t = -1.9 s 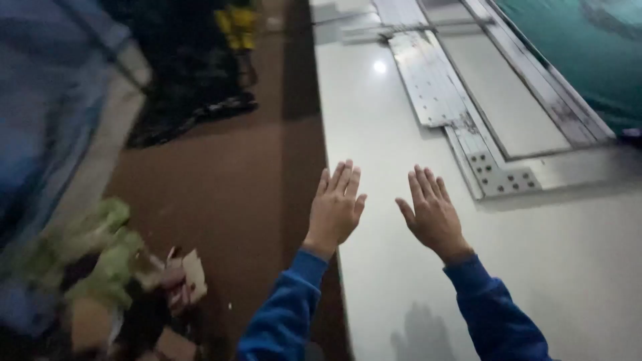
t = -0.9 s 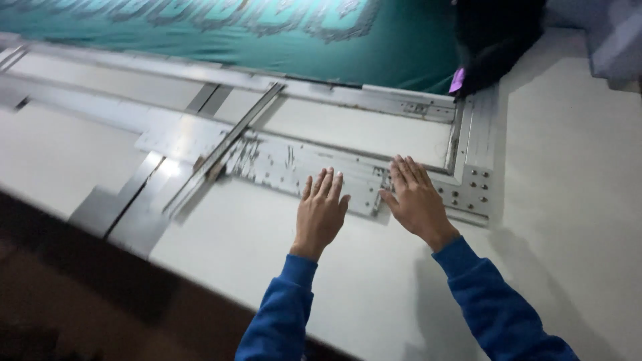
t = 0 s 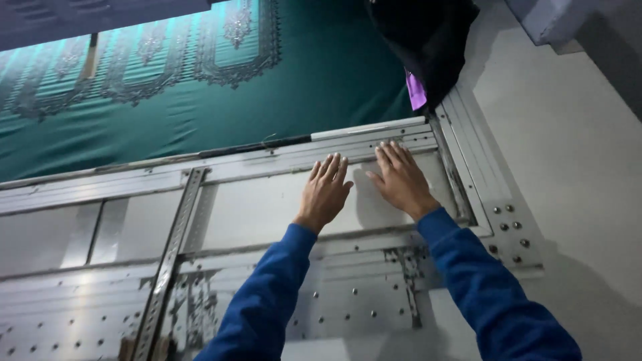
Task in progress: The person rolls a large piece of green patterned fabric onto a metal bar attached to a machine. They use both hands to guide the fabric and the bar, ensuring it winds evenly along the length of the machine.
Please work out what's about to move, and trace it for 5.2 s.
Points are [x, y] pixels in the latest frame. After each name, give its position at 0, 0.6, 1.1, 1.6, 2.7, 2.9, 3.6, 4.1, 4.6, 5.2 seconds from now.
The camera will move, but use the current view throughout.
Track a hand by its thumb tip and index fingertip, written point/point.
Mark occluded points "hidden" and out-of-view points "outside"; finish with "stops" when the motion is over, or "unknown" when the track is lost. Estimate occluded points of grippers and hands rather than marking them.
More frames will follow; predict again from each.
white fabric clamp strip: [368, 127] [369, 127] [369, 127] [369, 126] [398, 169] stops
black fabric clamp strip: [255, 146] [255, 146] [255, 146] [255, 146] [255, 146] [260, 144] [255, 142] [256, 142] [264, 158] [281, 186]
left hand: [352, 183]/[347, 159] [360, 135]/[348, 128] [361, 133]/[351, 128] [358, 124]/[350, 127] [257, 153]/[253, 141] [255, 149]/[248, 139] [254, 142]/[250, 141] [253, 138]/[250, 136] [222, 168]/[212, 152] [199, 188]/[193, 166]
right hand: [367, 172]/[376, 149] [366, 129]/[375, 124] [367, 128]/[375, 125] [364, 120]/[375, 124] [280, 143]/[285, 136] [260, 147]/[269, 136] [257, 142]/[274, 139] [249, 133]/[275, 138] [276, 149]/[282, 153] [247, 163]/[253, 173]

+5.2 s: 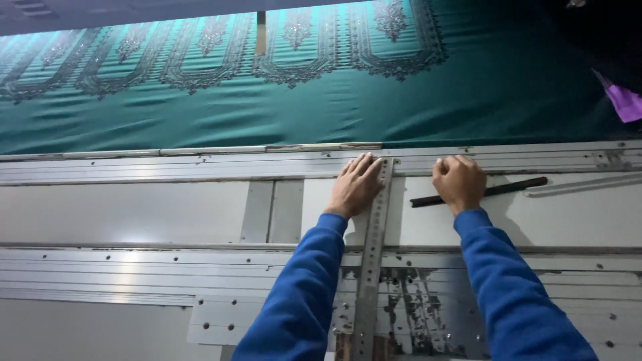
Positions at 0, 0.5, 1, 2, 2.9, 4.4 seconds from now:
shiny metal clamp strip: [327, 147] [324, 146] [325, 146] [323, 145] [318, 194] [305, 195]
left hand: [386, 184]/[383, 159] [321, 153]/[318, 139] [324, 146]/[315, 145] [318, 143]/[311, 145] [269, 174]/[269, 163] [196, 158]/[195, 146]
right hand: [440, 163]/[445, 175] [328, 148]/[334, 141] [327, 148]/[337, 144] [323, 143]/[335, 143] [294, 190]/[301, 182] [194, 158]/[212, 146]

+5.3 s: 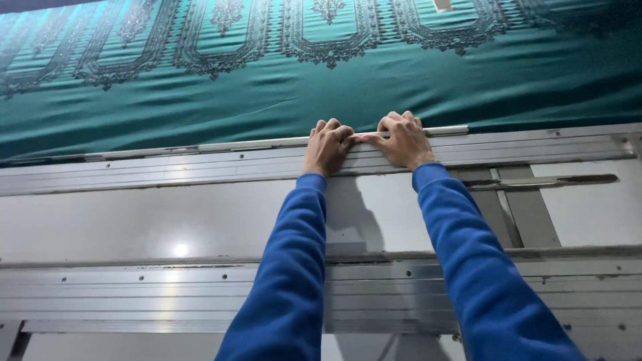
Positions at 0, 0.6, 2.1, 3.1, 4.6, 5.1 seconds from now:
white fabric clamp strip: [403, 133] [407, 120] [421, 182] [430, 186] stops
left hand: [360, 138]/[353, 135] [361, 118]/[350, 123] [294, 151]/[291, 134] [258, 149]/[252, 141] [265, 143]/[259, 144] [259, 143]/[251, 143]
right hand: [362, 138]/[382, 137] [362, 118]/[386, 125] [361, 179]/[381, 174] [271, 146]/[293, 139] [271, 139]/[295, 142] [270, 133]/[295, 142]

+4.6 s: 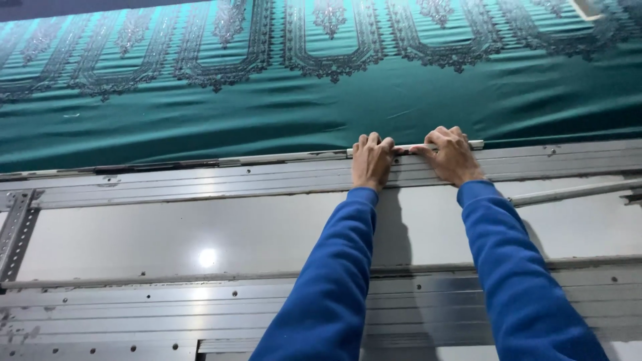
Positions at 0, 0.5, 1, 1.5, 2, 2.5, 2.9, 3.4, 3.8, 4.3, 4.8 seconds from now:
white fabric clamp strip: [415, 148] [421, 147] [441, 192] [461, 193] stops
shiny metal clamp strip: [283, 157] [283, 157] [283, 157] [283, 157] [285, 156] [285, 158] [288, 159] [291, 159] [293, 157] [295, 158] [318, 178]
left hand: [400, 149]/[389, 151] [406, 150]/[393, 150] [408, 207]/[403, 181] [282, 178]/[276, 156] [264, 159]/[260, 151] [258, 159]/[255, 158] [259, 160]/[256, 160] [261, 159]/[257, 160] [260, 158]/[255, 161] [259, 156]/[253, 161] [229, 176]/[226, 161]
right hand: [411, 146]/[428, 148] [411, 140]/[434, 149] [451, 180]/[458, 186] [305, 163]/[306, 159] [268, 158]/[281, 153] [268, 159]/[280, 156] [267, 159]/[279, 157] [267, 158]/[280, 158] [267, 156]/[280, 159] [266, 155]/[280, 159] [269, 178]/[284, 176]

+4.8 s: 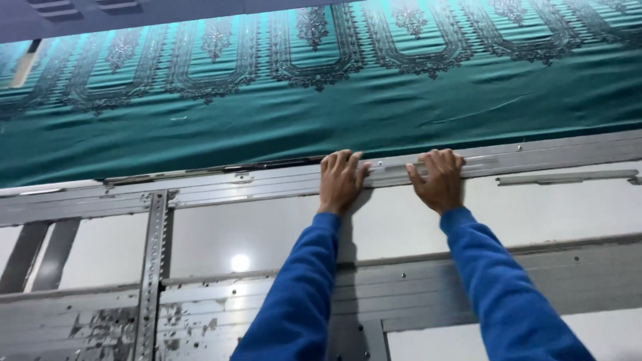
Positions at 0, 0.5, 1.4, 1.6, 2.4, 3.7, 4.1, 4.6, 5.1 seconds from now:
shiny metal clamp strip: [436, 165] [449, 197] [467, 196] stops
black fabric clamp strip: [281, 163] [281, 163] [290, 161] [290, 161] [288, 159] [314, 211] stops
left hand: [369, 165]/[360, 153] [319, 189]/[317, 175] [283, 161]/[273, 161] [282, 160]/[272, 163] [281, 151]/[272, 160] [248, 199]/[248, 178] [168, 180]/[164, 163] [141, 176]/[143, 170] [139, 169]/[141, 170]
right hand: [408, 165]/[419, 164] [387, 177]/[402, 182] [284, 161]/[304, 157] [283, 161]/[304, 159] [287, 150]/[309, 159] [316, 190]/[322, 195] [181, 170]/[188, 163] [146, 177]/[165, 170] [143, 167]/[168, 170]

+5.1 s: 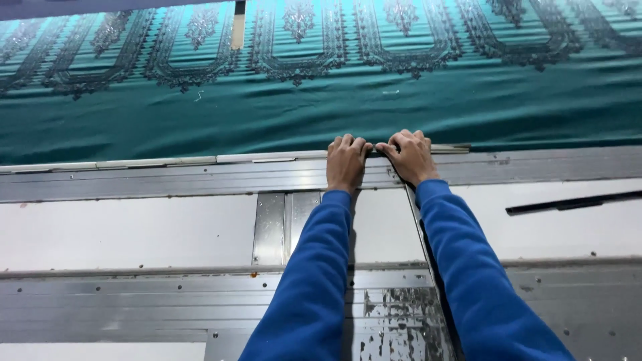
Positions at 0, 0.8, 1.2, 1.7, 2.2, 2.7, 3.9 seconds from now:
shiny metal clamp strip: [403, 148] [419, 160] [418, 190] [474, 198] [500, 198] [498, 205] [498, 205]
left hand: [373, 144]/[363, 147] [339, 165]/[333, 150] [337, 186]/[335, 170] [336, 197]/[329, 172] [332, 195]/[328, 172] [327, 199]/[330, 171] [273, 156]/[271, 154]
right hand: [377, 143]/[392, 148] [381, 163]/[401, 161] [379, 195]/[398, 190] [456, 205]/[454, 191] [493, 199]/[476, 191] [367, 193]/[359, 179] [281, 159]/[298, 154]

